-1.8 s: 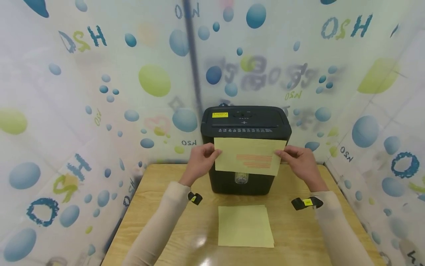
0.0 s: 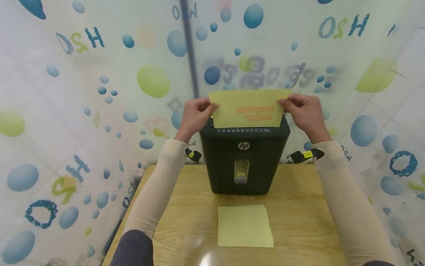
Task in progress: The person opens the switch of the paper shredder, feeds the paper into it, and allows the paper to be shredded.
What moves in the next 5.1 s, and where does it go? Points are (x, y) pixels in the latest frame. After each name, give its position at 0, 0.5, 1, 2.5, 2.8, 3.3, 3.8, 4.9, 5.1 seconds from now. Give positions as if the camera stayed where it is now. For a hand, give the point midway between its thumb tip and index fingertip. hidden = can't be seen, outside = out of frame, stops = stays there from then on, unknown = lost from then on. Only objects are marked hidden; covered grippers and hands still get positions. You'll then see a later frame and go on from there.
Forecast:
yellow paper sheet with red print: (248, 109) (246, 109) (245, 110) (245, 114) (244, 115) (244, 119) (244, 122) hidden hidden
left hand: (215, 106) (215, 105) (215, 107) (215, 115) (214, 120) (214, 115) (214, 113) (203, 129) (200, 136)
right hand: (276, 103) (272, 103) (270, 107) (267, 113) (267, 116) (267, 115) (268, 112) (277, 133) (280, 137)

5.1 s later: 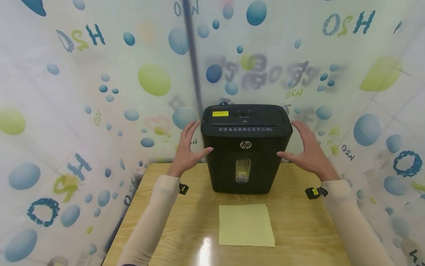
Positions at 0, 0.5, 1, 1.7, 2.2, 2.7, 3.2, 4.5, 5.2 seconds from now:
yellow paper sheet with red print: (245, 225) (245, 225) (245, 225) (245, 225) (245, 225) (245, 225) (245, 225) (243, 221) (242, 214)
left hand: (202, 135) (200, 156) (202, 181) (220, 210) (230, 225) (230, 226) (230, 228) (230, 231) (223, 218)
right hand: (282, 137) (287, 155) (280, 176) (260, 206) (250, 220) (249, 221) (249, 222) (255, 222) (256, 214)

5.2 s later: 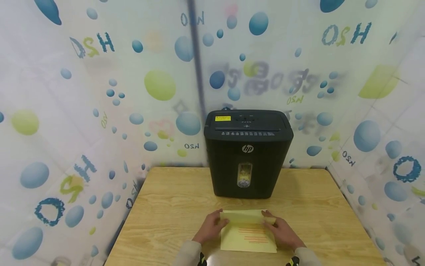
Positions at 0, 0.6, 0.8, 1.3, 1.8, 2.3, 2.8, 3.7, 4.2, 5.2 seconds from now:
yellow paper sheet with red print: (244, 217) (246, 209) (246, 213) (248, 205) (249, 195) (249, 183) (251, 172) (252, 150) (252, 134) (252, 111)
left hand: (224, 222) (218, 215) (223, 209) (224, 201) (219, 194) (218, 183) (218, 171) (218, 148) (214, 134) (223, 105)
right hand: (258, 218) (263, 214) (265, 212) (267, 203) (269, 193) (271, 184) (274, 172) (277, 150) (279, 135) (276, 106)

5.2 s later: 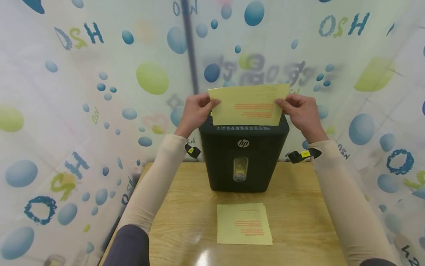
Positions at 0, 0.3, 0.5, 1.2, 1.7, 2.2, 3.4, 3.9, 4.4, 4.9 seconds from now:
yellow paper sheet with red print: (248, 106) (247, 104) (247, 104) (245, 108) (244, 111) (245, 112) (242, 113) (242, 114) (242, 117) (242, 122)
left hand: (218, 100) (218, 98) (218, 99) (217, 105) (217, 108) (218, 108) (215, 109) (216, 114) (216, 112) (216, 109)
right hand: (272, 101) (272, 101) (271, 101) (266, 108) (265, 111) (267, 112) (264, 114) (265, 115) (264, 115) (263, 111)

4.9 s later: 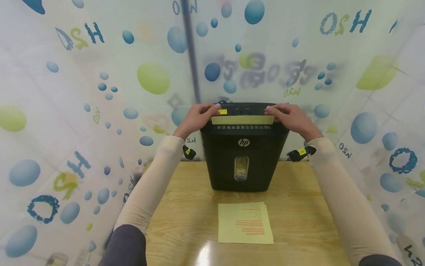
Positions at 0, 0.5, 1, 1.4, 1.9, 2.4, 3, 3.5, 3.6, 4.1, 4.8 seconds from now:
left hand: (217, 108) (208, 109) (199, 126) (196, 144) (199, 167) (206, 186) (220, 208) (229, 224) stops
right hand: (264, 110) (270, 113) (277, 128) (281, 143) (276, 163) (268, 184) (253, 210) (248, 219) (249, 219) (249, 220) (255, 208)

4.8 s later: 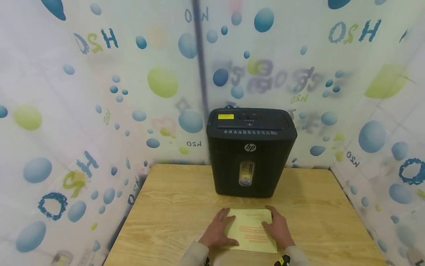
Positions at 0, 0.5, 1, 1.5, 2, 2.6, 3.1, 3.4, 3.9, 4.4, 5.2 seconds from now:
yellow paper sheet with red print: (248, 229) (248, 228) (247, 225) (246, 218) (247, 211) (248, 198) (249, 186) (249, 180) (250, 171) (251, 160) (254, 140)
left hand: (233, 230) (226, 216) (221, 216) (218, 209) (222, 203) (218, 192) (218, 182) (218, 174) (217, 166) (216, 155) (217, 135)
right hand: (260, 214) (261, 217) (262, 215) (266, 211) (267, 205) (265, 191) (268, 179) (270, 174) (270, 164) (273, 154) (280, 134)

